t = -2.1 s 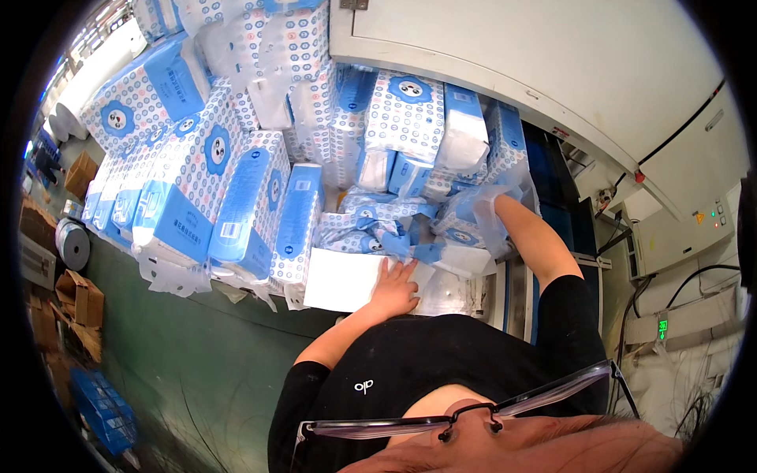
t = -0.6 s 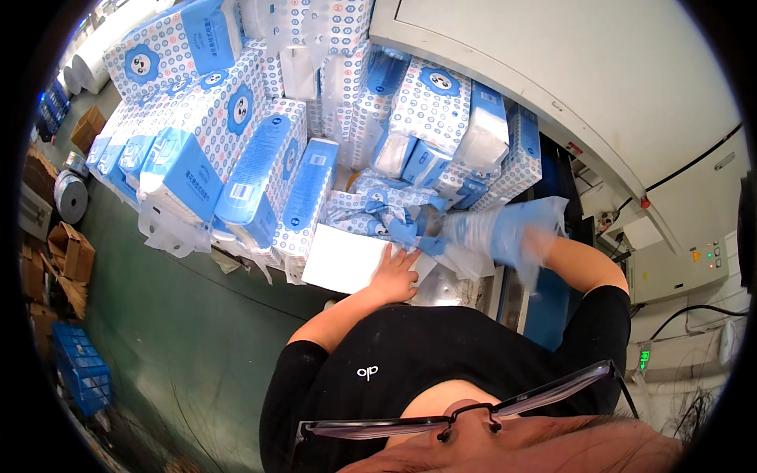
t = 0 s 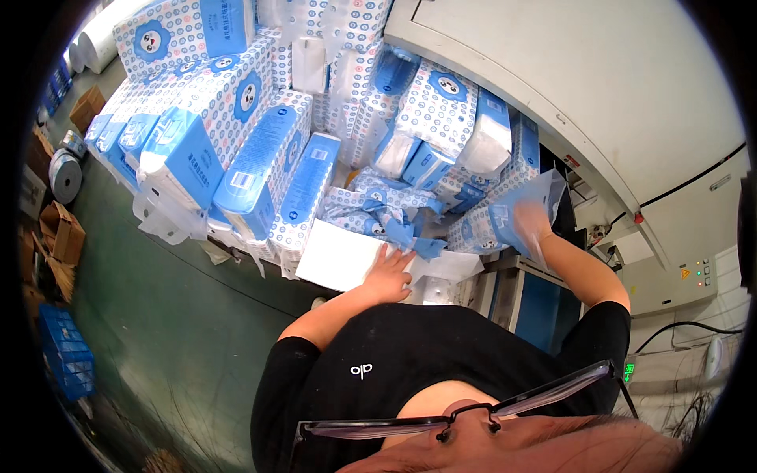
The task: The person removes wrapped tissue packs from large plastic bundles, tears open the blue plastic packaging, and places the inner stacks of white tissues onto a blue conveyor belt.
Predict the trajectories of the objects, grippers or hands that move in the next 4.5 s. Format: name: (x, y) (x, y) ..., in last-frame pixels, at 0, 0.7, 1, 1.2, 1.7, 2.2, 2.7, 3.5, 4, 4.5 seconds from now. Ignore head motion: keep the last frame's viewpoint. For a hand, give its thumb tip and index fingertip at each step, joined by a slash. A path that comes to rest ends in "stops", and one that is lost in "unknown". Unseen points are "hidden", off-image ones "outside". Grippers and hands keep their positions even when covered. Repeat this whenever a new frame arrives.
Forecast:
small white tissue stack: hidden (587, 201) (586, 254) (590, 246) (465, 292) (437, 285) (435, 298) (420, 287) (414, 296) (411, 299)
open blue plastic bag: (503, 219) (515, 207) stops
left hand: (408, 291)/(405, 282) (403, 291)/(401, 282) (399, 290)/(398, 282) (398, 290)/(398, 282) (401, 298)/(403, 287) (399, 292)/(403, 286) (393, 294)/(404, 278) (388, 289)/(397, 267) stops
right hand: (516, 223)/(515, 211) (608, 225)/(596, 194) (601, 238)/(597, 205) (601, 240)/(605, 213) (480, 293)/(476, 265) (438, 281)/(461, 258) (432, 302)/(462, 272) (426, 245)/(453, 223) (407, 296)/(442, 274) (406, 301)/(438, 276)

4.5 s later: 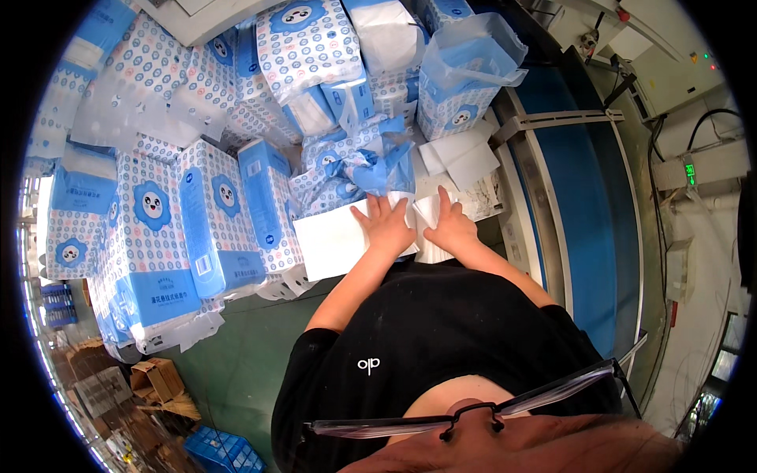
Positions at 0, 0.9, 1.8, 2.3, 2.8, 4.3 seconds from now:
long white tissue stack: (343, 240) (359, 237) (383, 210) (380, 209) (380, 210) (373, 210)
small white tissue stack: (432, 227) (437, 214) (459, 177) (450, 179) (452, 171) (454, 169)
left hand: (409, 231)/(403, 200) (308, 270)/(298, 273) (353, 249)/(326, 231) (350, 252)/(328, 235) (347, 252)/(330, 236) (344, 247)/(330, 237)
right hand: (429, 232)/(445, 187) (428, 210)/(440, 195) (454, 208)/(467, 161) (443, 193)/(458, 147) (446, 186)/(463, 144) (448, 187)/(451, 175)

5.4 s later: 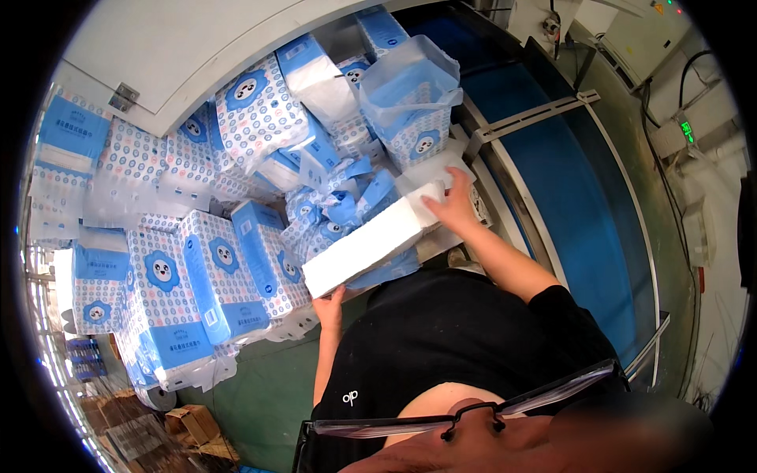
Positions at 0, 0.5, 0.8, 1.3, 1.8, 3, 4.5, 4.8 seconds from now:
long white tissue stack: (361, 246) (366, 245) (365, 245) (363, 248) (377, 207) (588, 299) hidden hidden
small white tissue stack: (427, 201) (440, 199) (437, 201) (434, 206) (472, 178) (632, 272) hidden hidden
crumpled blue plastic wrappers: (337, 207) (337, 207) (337, 207) (337, 207) (337, 207) (337, 207) (364, 240) (370, 229)
left hand: (340, 285)/(330, 278) (346, 286)/(330, 275) (348, 284)/(333, 273) (349, 290)/(334, 278) (346, 253)/(314, 236) (573, 275)/(565, 285) (338, 268)/(341, 267) (350, 249)/(355, 243)
right hand: (427, 202)/(448, 167) (440, 228)/(446, 187) (434, 233)/(440, 190) (431, 239)/(437, 196) (448, 223)/(492, 171) (607, 275)/(626, 264) (356, 240)/(346, 227) (370, 237)/(362, 232)

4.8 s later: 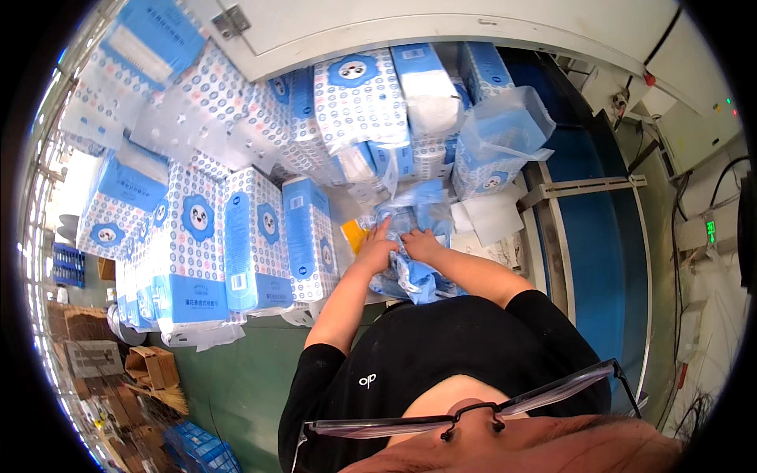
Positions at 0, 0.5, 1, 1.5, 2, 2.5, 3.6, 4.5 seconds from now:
crumpled blue plastic wrappers: (412, 242) (393, 247) (385, 224) (421, 225) (413, 204) (387, 205) (338, 206) (338, 206)
blue patterned tissue pack wrapper: (309, 239) (309, 239) (309, 239) (309, 239) (314, 237) (345, 283) (399, 261) (363, 252)
small yellow tool: (352, 234) (329, 250) (303, 242) (384, 245) hidden hidden hidden hidden
left hand: (388, 255)/(395, 251) (361, 247)/(363, 242) (338, 231)/(334, 223) (421, 255)/(420, 240) (318, 228)/(303, 214) (352, 300)/(327, 272) (337, 247)/(338, 251) (404, 288)/(385, 291)
right hand: (409, 250)/(402, 243) (479, 235)/(470, 213) (469, 237)/(466, 205) (428, 223)/(415, 225) (441, 211)/(439, 191) (400, 214)/(396, 197) (355, 256)/(358, 245) (402, 219)/(407, 219)

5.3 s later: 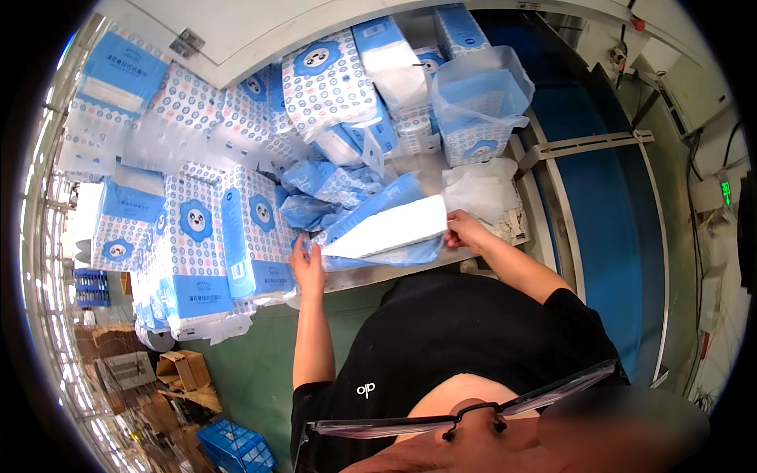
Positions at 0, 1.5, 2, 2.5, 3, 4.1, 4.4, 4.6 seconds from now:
blue patterned tissue pack wrapper: (369, 225) (384, 207) (315, 240) stops
long white tissue stack: (390, 227) (405, 246) (391, 245) (388, 224) (583, 193) (603, 330) hidden hidden
left hand: (324, 248)/(311, 241) (352, 252)/(341, 244) (361, 274)/(344, 260) (350, 263)/(329, 246) (537, 218)/(511, 154) (488, 245)/(482, 224) (287, 258)/(250, 281) (293, 269)/(258, 286)
right hand: (445, 225)/(443, 220) (429, 185)/(430, 188) (439, 235)/(455, 207) (445, 235)/(466, 196) (619, 240)/(647, 223) (641, 281)/(652, 276) (544, 226)/(543, 223) (372, 238)/(365, 230)

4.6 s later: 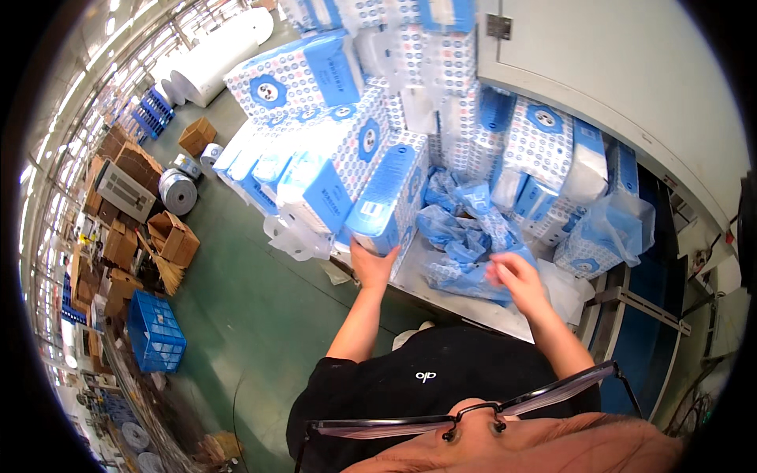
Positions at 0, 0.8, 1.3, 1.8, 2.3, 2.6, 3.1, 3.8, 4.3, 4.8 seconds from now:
blue patterned tissue pack wrapper: (388, 193) (469, 263) (505, 283) (508, 288) (480, 263) (486, 273) (491, 284) (478, 312) (478, 287) (473, 259)
long white tissue stack: hidden hidden hidden hidden (494, 273) (495, 290) (513, 292) (499, 289) (485, 318) (466, 301)
left hand: (395, 245)/(353, 234) (457, 287)/(468, 270) (468, 253)/(468, 252) (491, 270)/(485, 256) (498, 318)/(483, 312) (487, 329)/(477, 323) (443, 248)/(438, 254) (440, 265)/(431, 264) (448, 285)/(442, 272) (430, 292)/(425, 270)
right hand: (499, 270)/(493, 260) (488, 288)/(471, 244) (493, 282)/(494, 259) (555, 308)/(558, 290) (533, 258)/(536, 262) (526, 250)/(528, 250) (548, 314)/(539, 314) (548, 306)/(545, 305) (520, 293)/(523, 274) (517, 264)/(508, 268)

